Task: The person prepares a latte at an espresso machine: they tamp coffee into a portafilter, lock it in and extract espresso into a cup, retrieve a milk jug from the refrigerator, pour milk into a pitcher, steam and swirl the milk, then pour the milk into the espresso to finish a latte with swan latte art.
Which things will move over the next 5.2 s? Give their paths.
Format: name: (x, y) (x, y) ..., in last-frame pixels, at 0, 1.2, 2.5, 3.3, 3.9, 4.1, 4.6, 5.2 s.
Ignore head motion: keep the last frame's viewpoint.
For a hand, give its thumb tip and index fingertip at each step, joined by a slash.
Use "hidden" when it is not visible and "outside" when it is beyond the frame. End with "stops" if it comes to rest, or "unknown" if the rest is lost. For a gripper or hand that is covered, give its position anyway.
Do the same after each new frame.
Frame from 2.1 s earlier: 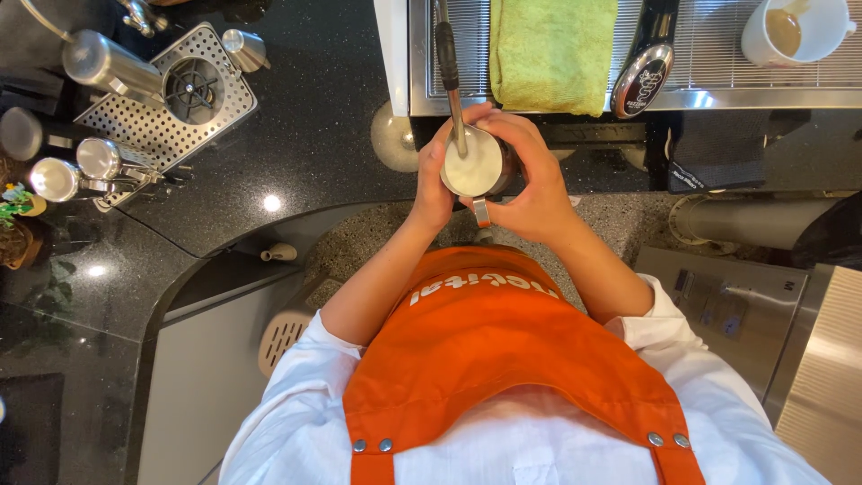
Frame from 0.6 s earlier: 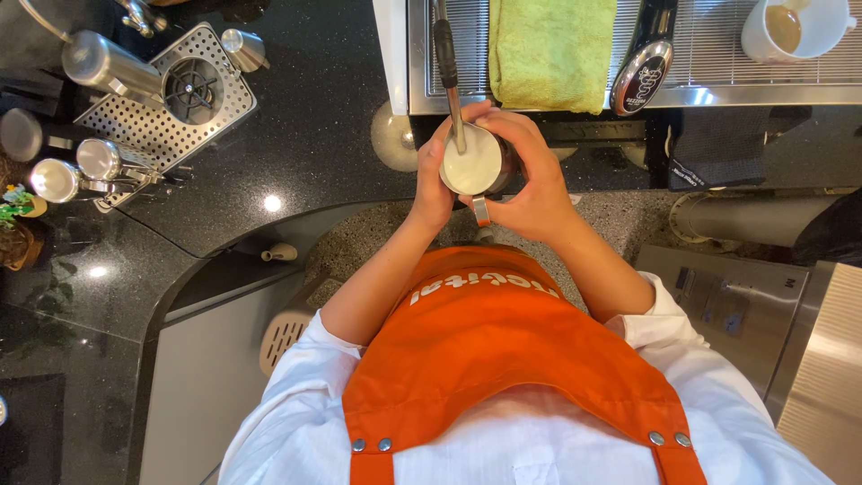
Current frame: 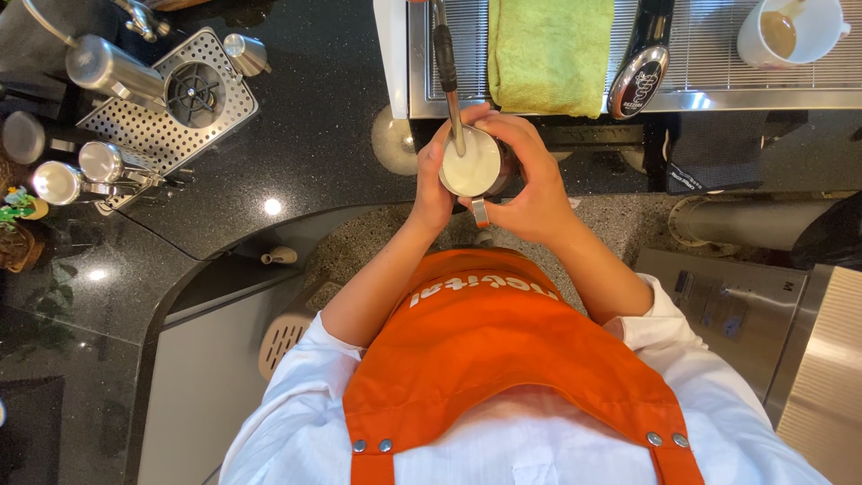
left hand: (431, 144)/(482, 108) (432, 145)/(480, 108) (433, 143)/(479, 108) (420, 143)/(477, 101) (411, 144)/(465, 92) (399, 144)/(439, 81) (374, 155)/(388, 20) (333, 117)/outside

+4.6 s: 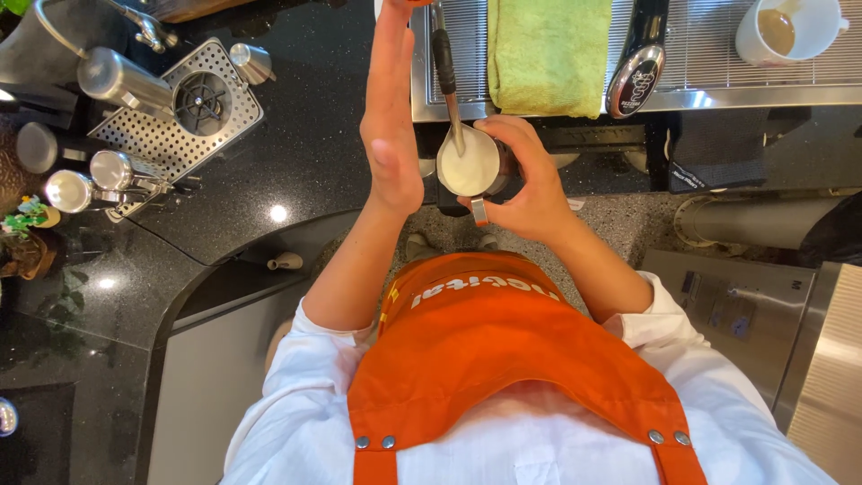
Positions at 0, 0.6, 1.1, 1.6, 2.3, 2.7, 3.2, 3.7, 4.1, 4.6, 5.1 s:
small steel milk pitcher: (473, 163) (473, 164) (473, 163) (471, 165) (470, 166) (469, 172) (512, 198) (573, 182) (573, 175) (570, 175) (526, 224)
black cloth: (717, 154) (717, 154) (717, 154) (717, 154) (717, 154) (717, 154) (717, 145) (717, 139) (714, 131) (734, 150) (613, 176)
left hand: (378, 156)/(390, 26) (337, 120)/outside (404, 148)/(391, 81) (468, 206)/(463, 127) (472, 210)/(467, 132) (466, 209)/(466, 140) (510, 226)/(505, 168) (571, 207)/(559, 153) (575, 202)/(557, 149) (574, 203)/(555, 148) (530, 250)/(514, 194)
right hand: (463, 205)/(482, 128) (463, 204)/(482, 129) (464, 202)/(483, 129) (462, 205)/(484, 131) (475, 211)/(505, 128) (562, 196)/(569, 163) (682, 172)/(703, 163) (672, 148)/(703, 132) (686, 150)/(705, 140) (723, 157)/(752, 144) (646, 174)/(614, 153)

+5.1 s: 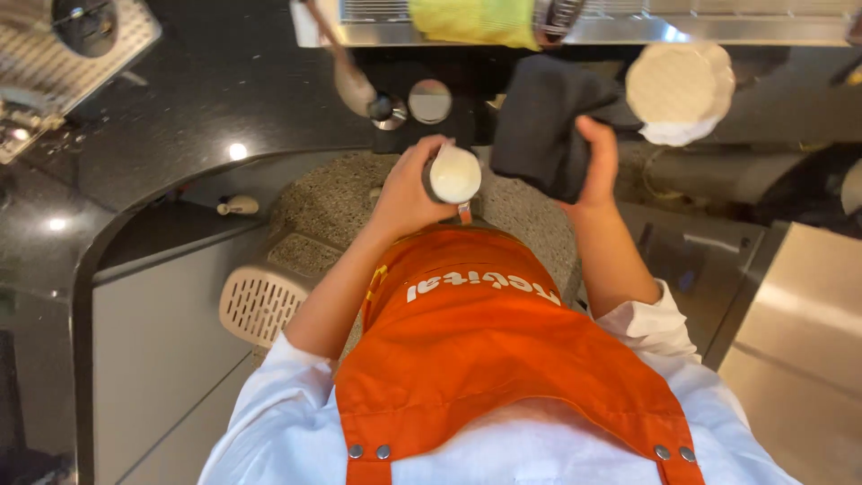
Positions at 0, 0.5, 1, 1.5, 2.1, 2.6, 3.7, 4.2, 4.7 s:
small steel milk pitcher: (453, 176) (313, 152) (323, 117) (323, 109) stops
black cloth: (548, 124) (386, 95) (421, 88) (412, 97) (441, 132) (596, 88) (676, 101) stops
steam wand with black grip: (327, 34) (327, 34) (382, 5) (397, 7) outside outside outside stops
left hand: (461, 205)/(443, 141) (342, 174)/(302, 127) (341, 144)/(307, 89) (340, 138)/(307, 77) (333, 30)/outside outside outside outside unknown
right hand: (586, 122)/(556, 96) (450, 61)/(354, 31) (444, 32)/(393, 85) (425, 49)/(384, 93) (459, 108)/(446, 89) (607, 99)/(628, 79) (394, 68)/outside unknown

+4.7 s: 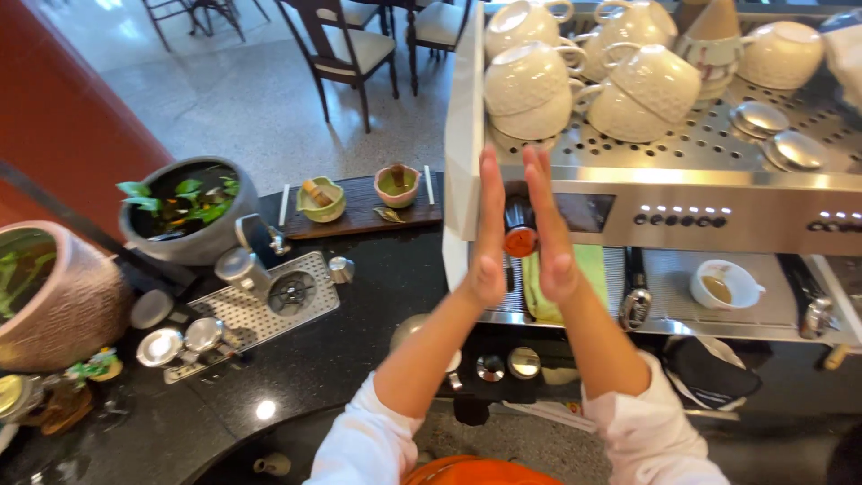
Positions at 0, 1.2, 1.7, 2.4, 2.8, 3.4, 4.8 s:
small steel milk pitcher: (450, 361) (439, 364) (375, 349) (352, 342) (350, 340) (361, 344) (379, 352)
large steel milk pitcher: (245, 273) hidden hidden hidden (251, 279) (237, 318) (295, 355)
left hand: (489, 263)/(494, 164) (386, 365)/(398, 358) (322, 365)/(323, 361) (291, 306)/(285, 294) (280, 311)/(279, 307) (247, 363)/(255, 368) (334, 399)/(334, 401)
right hand: (570, 256)/(534, 164) (444, 386)/(422, 343) (365, 372)/(366, 327) (338, 364)/(345, 322) (335, 362)/(346, 320) (348, 364)/(359, 323) (362, 373)/(375, 333)

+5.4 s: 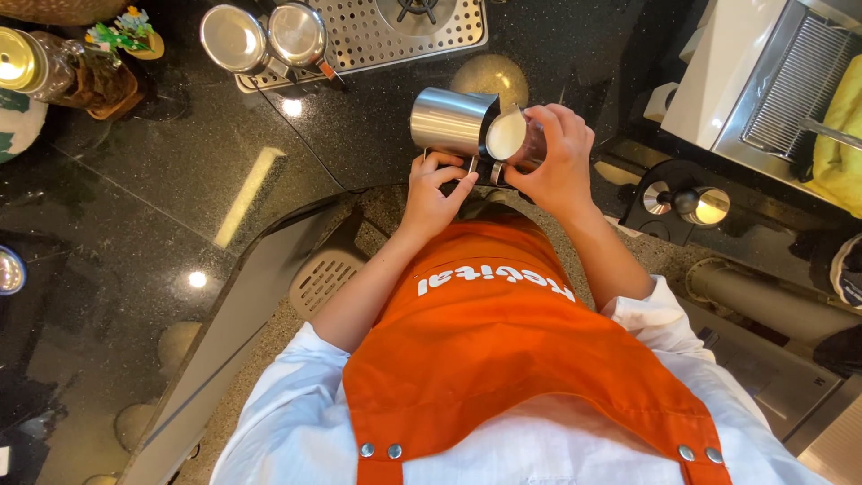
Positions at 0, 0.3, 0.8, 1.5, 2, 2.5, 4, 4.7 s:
small steel milk pitcher: (516, 139) (515, 137) (512, 135) (512, 134) (511, 134) (509, 132) (519, 125) (537, 92)
left hand: (473, 180)/(466, 179) (474, 180)/(467, 179) (475, 179)/(467, 178) (476, 177)/(467, 178) (476, 177)/(468, 178) (477, 177)/(470, 178) (448, 167)/(458, 186) (460, 169)/(465, 193)
right hand: (509, 165)/(529, 115) (512, 166)/(525, 114) (515, 164)/(522, 112) (515, 163)/(517, 108) (514, 161)/(512, 107) (521, 160)/(512, 106) (500, 157)/(532, 97) (533, 135)/(574, 90)

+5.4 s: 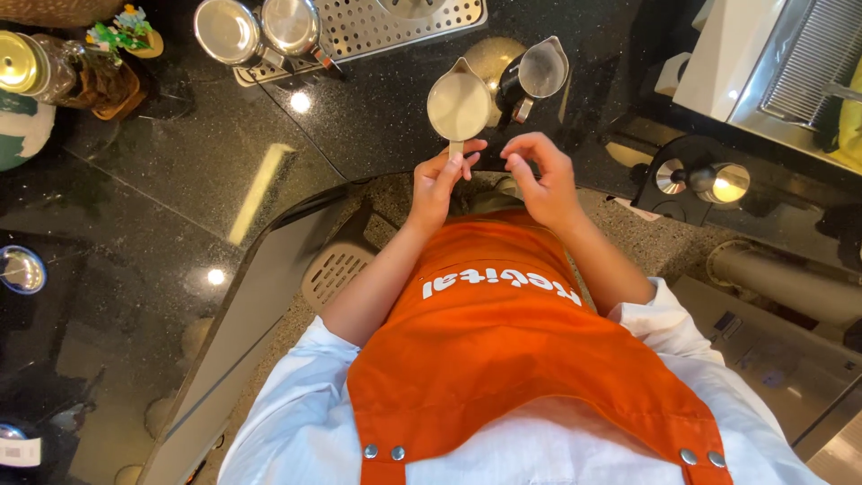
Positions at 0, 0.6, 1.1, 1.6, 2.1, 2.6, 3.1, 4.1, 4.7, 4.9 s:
large steel milk pitcher: (458, 106) (450, 113) (450, 142) (548, 213) (766, 360) outside outside outside outside outside
left hand: (455, 157)/(464, 180) (457, 167)/(435, 153) (387, 144)/(391, 128) (538, 244)/(560, 172) (737, 388)/(782, 331) outside outside outside outside outside
right hand: (514, 158)/(511, 151) (466, 172)/(457, 163) (478, 177)/(475, 187) (585, 246)/(586, 258) (794, 407)/(791, 389) outside outside outside outside outside

